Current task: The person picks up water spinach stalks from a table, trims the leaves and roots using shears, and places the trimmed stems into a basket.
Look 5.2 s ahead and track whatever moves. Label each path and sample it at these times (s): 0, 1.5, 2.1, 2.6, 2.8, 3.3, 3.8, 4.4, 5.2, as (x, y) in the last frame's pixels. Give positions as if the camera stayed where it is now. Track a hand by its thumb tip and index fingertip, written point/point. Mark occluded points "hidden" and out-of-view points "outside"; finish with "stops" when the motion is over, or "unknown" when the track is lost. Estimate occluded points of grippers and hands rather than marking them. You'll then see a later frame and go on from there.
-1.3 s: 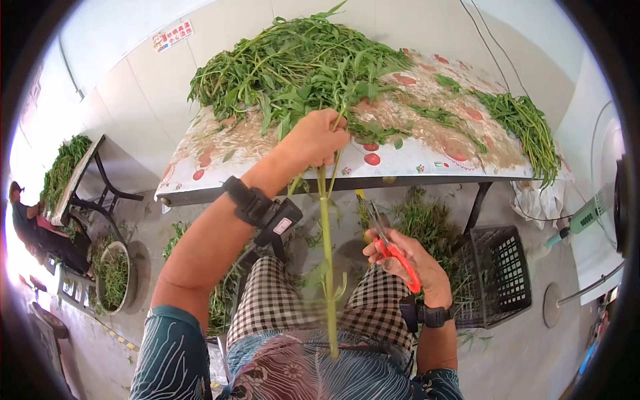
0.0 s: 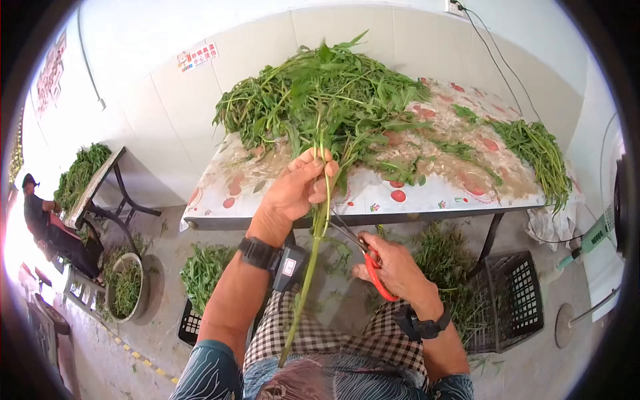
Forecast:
red-handled shears: (366, 254) (389, 245) (384, 245) (431, 188) (424, 165) (430, 151) (444, 163) (443, 174) (407, 209)
thick branching water spinach stalk: (320, 205) (336, 191) (364, 168) (314, 122) (312, 157) (324, 137) (336, 136) (330, 154) (321, 157)
short leafy water spinach sprig: hidden (256, 134) (254, 171) (237, 153) (249, 172) (239, 173) (194, 201) (266, 163) (249, 170)
left hand: (319, 161)/(327, 155) (259, 147)/(269, 144) (262, 163)/(271, 165) (268, 150)/(276, 136) (273, 159)/(278, 145) (257, 161)/(259, 152) (194, 179)/(196, 169) (284, 144)/(284, 154) (269, 152)/(268, 159)
right hand: (355, 272)/(363, 237) (384, 249)/(371, 235) (358, 258)/(367, 226) (423, 208)/(412, 181) (419, 188)/(409, 164) (431, 158)/(425, 135) (446, 161)/(440, 138) (442, 172)/(429, 157) (393, 216)/(392, 196)

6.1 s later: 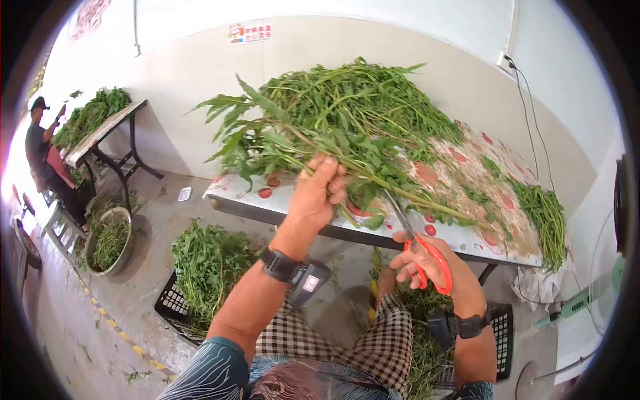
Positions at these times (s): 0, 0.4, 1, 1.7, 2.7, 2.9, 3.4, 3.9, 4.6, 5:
red-handled shears: (415, 243) (418, 236) (427, 242) (420, 238) (422, 242) (423, 242) (471, 226) (449, 211) (400, 166) (377, 161)
thick branching water spinach stalk: (350, 168) (356, 169) (375, 181) (362, 177) (359, 177) (357, 174) (366, 181) (336, 176) (347, 165) (344, 170)
short leafy water spinach sprig: (295, 163) (297, 165) (305, 169) (300, 167) (304, 166) (304, 166) (308, 169) (305, 164) (328, 174) (333, 173)
left hand: (330, 158)/(327, 164) (330, 160)/(322, 167) (332, 161)/(336, 156) (333, 162)/(327, 167) (336, 164)/(328, 168) (337, 164)/(329, 170) (335, 166)/(344, 163) (327, 161)/(339, 165) (349, 173)/(356, 172) (361, 179)/(368, 173)
right hand: (418, 240)/(400, 241) (415, 228)/(400, 238) (423, 231)/(410, 252) (421, 232)/(403, 243) (426, 229)/(404, 246) (425, 228)/(404, 247) (456, 225)/(459, 215) (459, 213)/(453, 199) (387, 175)/(391, 154) (364, 168)/(374, 150)

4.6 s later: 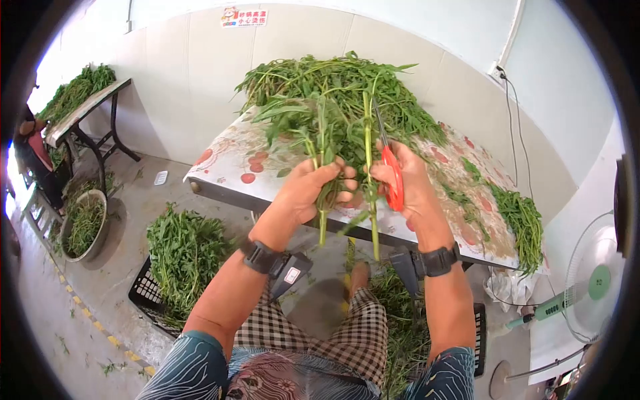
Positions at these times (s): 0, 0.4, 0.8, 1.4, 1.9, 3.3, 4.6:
red-handled shears: (388, 160) (365, 154) (371, 177) (380, 190) (514, 165) (445, 152) (326, 102)
thick branching water spinach stalk: (335, 155) (332, 160) (330, 150) (351, 142) (494, 115) hidden hidden
slender curved water spinach stalk: hidden hidden hidden hidden hidden (352, 114) (311, 110)
left hand: (336, 163)/(343, 162) (349, 170)/(355, 165) (341, 164)/(349, 158) (371, 178)/(383, 181) (385, 193)/(387, 192) (330, 188)/(338, 180) (324, 195)/(326, 185)
right hand: (375, 168)/(379, 147) (352, 159)/(362, 143) (354, 172)/(362, 161) (384, 192)/(389, 171) (513, 164)/(519, 155) (437, 156)/(442, 145) (327, 101)/(323, 94)

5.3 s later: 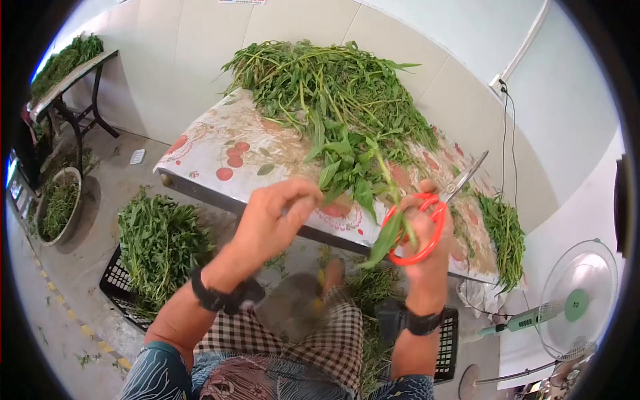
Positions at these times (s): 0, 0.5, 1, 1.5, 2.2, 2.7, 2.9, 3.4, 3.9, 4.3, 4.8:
red-handled shears: (432, 212) (336, 274) (351, 292) (332, 297) (350, 297) (353, 288) (344, 284) (344, 280) (341, 277) (341, 275) (369, 282)
slender curved water spinach stalk: (382, 170) (365, 200) (307, 211) (285, 203) (311, 197) (325, 205) (320, 214) (313, 216) (291, 206) (299, 207) (310, 222)
left hand: (315, 206)/(318, 204) (316, 277)/(325, 269) (256, 297)/(264, 289) (223, 281)/(230, 280) (258, 287)/(266, 290) (266, 303)/(273, 307) (265, 307)/(272, 313) (241, 299)/(253, 275) (244, 294)/(245, 270) (234, 293)/(241, 278) (226, 284)/(234, 273)
right hand: (410, 210)/(422, 187) (319, 285)/(332, 251) (348, 302)/(334, 270) (328, 306)/(313, 276) (348, 303)/(328, 278) (343, 289)/(340, 269) (335, 287)/(335, 264) (329, 282)/(335, 261) (328, 283)/(325, 265) (326, 286)/(324, 263) (354, 291)/(352, 270)

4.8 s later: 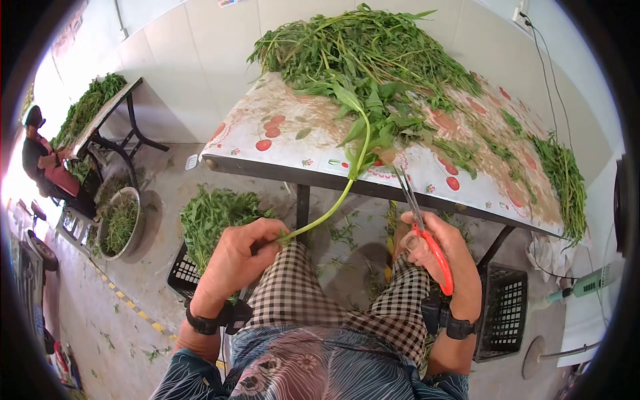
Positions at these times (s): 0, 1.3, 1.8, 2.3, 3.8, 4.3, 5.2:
red-handled shears: (422, 232) (403, 233) (402, 232) (394, 245) (388, 110) (466, 139) (423, 116)
slender curved water spinach stalk: (353, 176) (362, 185) (363, 183) (199, 113) (225, 80) (224, 74) (227, 71)
long leafy water spinach stalk: hidden hidden hidden (374, 110) (360, 97) (387, 84) (382, 90)
left hand: (273, 247)/(280, 234) (280, 263)/(288, 250) (278, 257)/(286, 242) (241, 159)/(246, 147) (275, 91)/(281, 92) (284, 93)/(286, 95) (288, 96)/(290, 99)
right hand: (406, 242)/(403, 220) (388, 242)/(385, 225) (385, 239)/(385, 226) (389, 257)/(381, 234) (391, 120)/(398, 109) (470, 140)/(463, 127) (430, 117)/(424, 105)

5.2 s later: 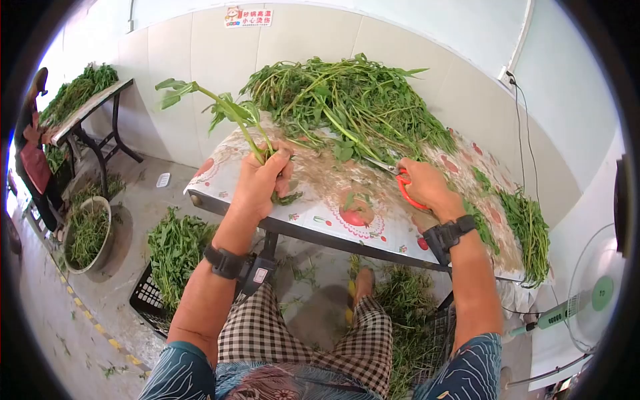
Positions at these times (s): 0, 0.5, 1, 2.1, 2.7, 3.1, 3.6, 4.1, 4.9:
red-handled shears: (402, 178) (479, 195) (484, 194) (433, 296) (399, 295) (383, 284) (377, 298) (406, 302) (398, 299)
slender curved water spinach stalk: (232, 112) (230, 112) (244, 107) (223, 185) (259, 258) (273, 257) (240, 241) (222, 238) (206, 260)
long leafy water spinach stalk: (370, 152) (394, 156) (393, 186) (396, 243) (417, 271) (401, 243) (352, 208) (343, 202) (361, 245)
left hand: (286, 151)/(287, 153) (287, 151)/(290, 152) (293, 158)/(300, 150) (283, 227)/(288, 226) (296, 324)/(297, 324) (316, 320)/(323, 314) (277, 285)/(287, 278) (252, 282)/(267, 283) (237, 320)/(240, 319)
right hand: (408, 180)/(404, 168) (477, 197)/(479, 177) (480, 198)/(484, 177) (423, 297)/(420, 283) (388, 291)/(395, 278) (360, 286)/(373, 265) (364, 304)/(363, 284) (411, 319)/(389, 276) (404, 303)/(381, 282)

